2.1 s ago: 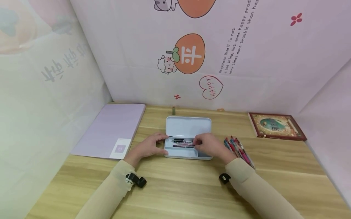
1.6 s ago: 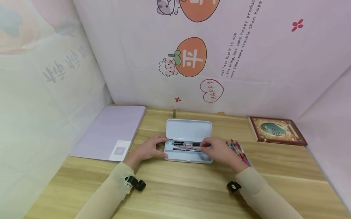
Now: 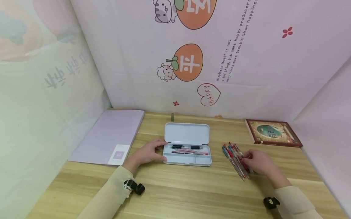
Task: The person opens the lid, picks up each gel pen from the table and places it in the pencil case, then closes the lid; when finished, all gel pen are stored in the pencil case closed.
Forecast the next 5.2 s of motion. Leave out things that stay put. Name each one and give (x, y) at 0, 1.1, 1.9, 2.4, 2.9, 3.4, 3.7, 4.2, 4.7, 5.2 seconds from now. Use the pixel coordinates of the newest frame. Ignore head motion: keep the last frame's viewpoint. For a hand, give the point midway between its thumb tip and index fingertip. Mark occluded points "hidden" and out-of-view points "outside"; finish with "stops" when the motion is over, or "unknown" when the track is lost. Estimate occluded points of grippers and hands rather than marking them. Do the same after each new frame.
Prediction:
clear white gel pen: (241, 153) (244, 155) (240, 149) (231, 145) (220, 144) (203, 147) (196, 148) (188, 149) stops
right hand: (247, 159) (250, 160) (244, 152) (236, 147) (225, 145) (209, 149) (201, 151) (194, 150) stops

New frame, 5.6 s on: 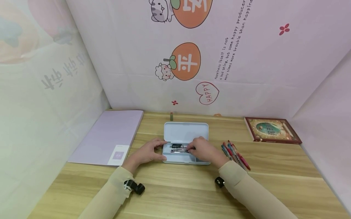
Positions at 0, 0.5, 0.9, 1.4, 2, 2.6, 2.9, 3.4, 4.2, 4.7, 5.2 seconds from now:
crimson gel pen: (241, 157) (241, 157) (241, 157) (241, 157) (241, 157) (241, 156) (241, 156) (241, 155) (241, 148) (238, 144) (232, 142)
right hand: (191, 151) (196, 149) (205, 148) (225, 149) (244, 154) (246, 159) (245, 161) (247, 161) (248, 154) (246, 149) (242, 146)

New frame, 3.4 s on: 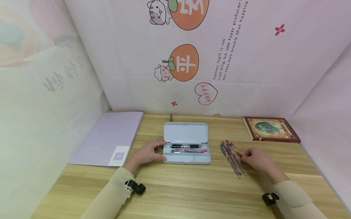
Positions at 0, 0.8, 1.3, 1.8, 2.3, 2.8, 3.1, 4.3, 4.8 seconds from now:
crimson gel pen: (240, 154) (240, 147) (237, 143) (231, 141) (220, 140) (206, 141) (200, 142) (189, 144) (188, 144)
right hand: (246, 160) (247, 153) (245, 148) (241, 145) (231, 143) (217, 143) (210, 144) (197, 146) (197, 146)

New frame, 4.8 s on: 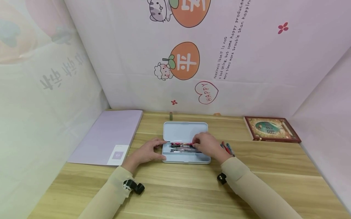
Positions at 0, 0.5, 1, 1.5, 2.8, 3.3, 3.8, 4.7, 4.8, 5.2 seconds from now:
teal clear gel pen: hidden hidden hidden hidden (236, 157) (238, 155) (238, 149) (222, 142) (219, 142) (209, 143)
right hand: (196, 145) (198, 145) (205, 143) (217, 142) (241, 160) (243, 158) (243, 153) (228, 144) (226, 144) (216, 145)

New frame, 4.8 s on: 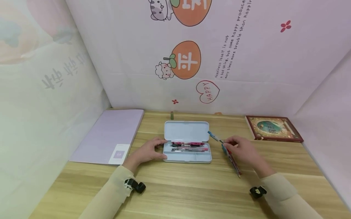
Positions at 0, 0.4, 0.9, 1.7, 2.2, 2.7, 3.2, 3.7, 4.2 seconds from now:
teal clear gel pen: (220, 141) (210, 142) (195, 144) (187, 146) stops
right hand: (227, 144) (217, 144) (203, 147) (194, 146) (193, 146) (193, 146) (203, 145) (220, 145) (233, 155)

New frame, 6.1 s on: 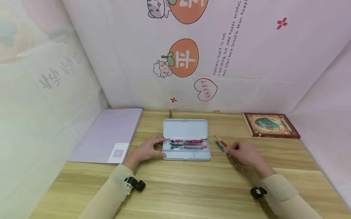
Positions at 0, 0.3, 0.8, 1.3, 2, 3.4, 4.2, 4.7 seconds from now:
orange-red clear gel pen: (228, 148) (224, 145) (212, 143) (196, 143) (186, 145) stops
right hand: (232, 152) (229, 149) (219, 147) (205, 147) (194, 147) (200, 146) (223, 148) (233, 158)

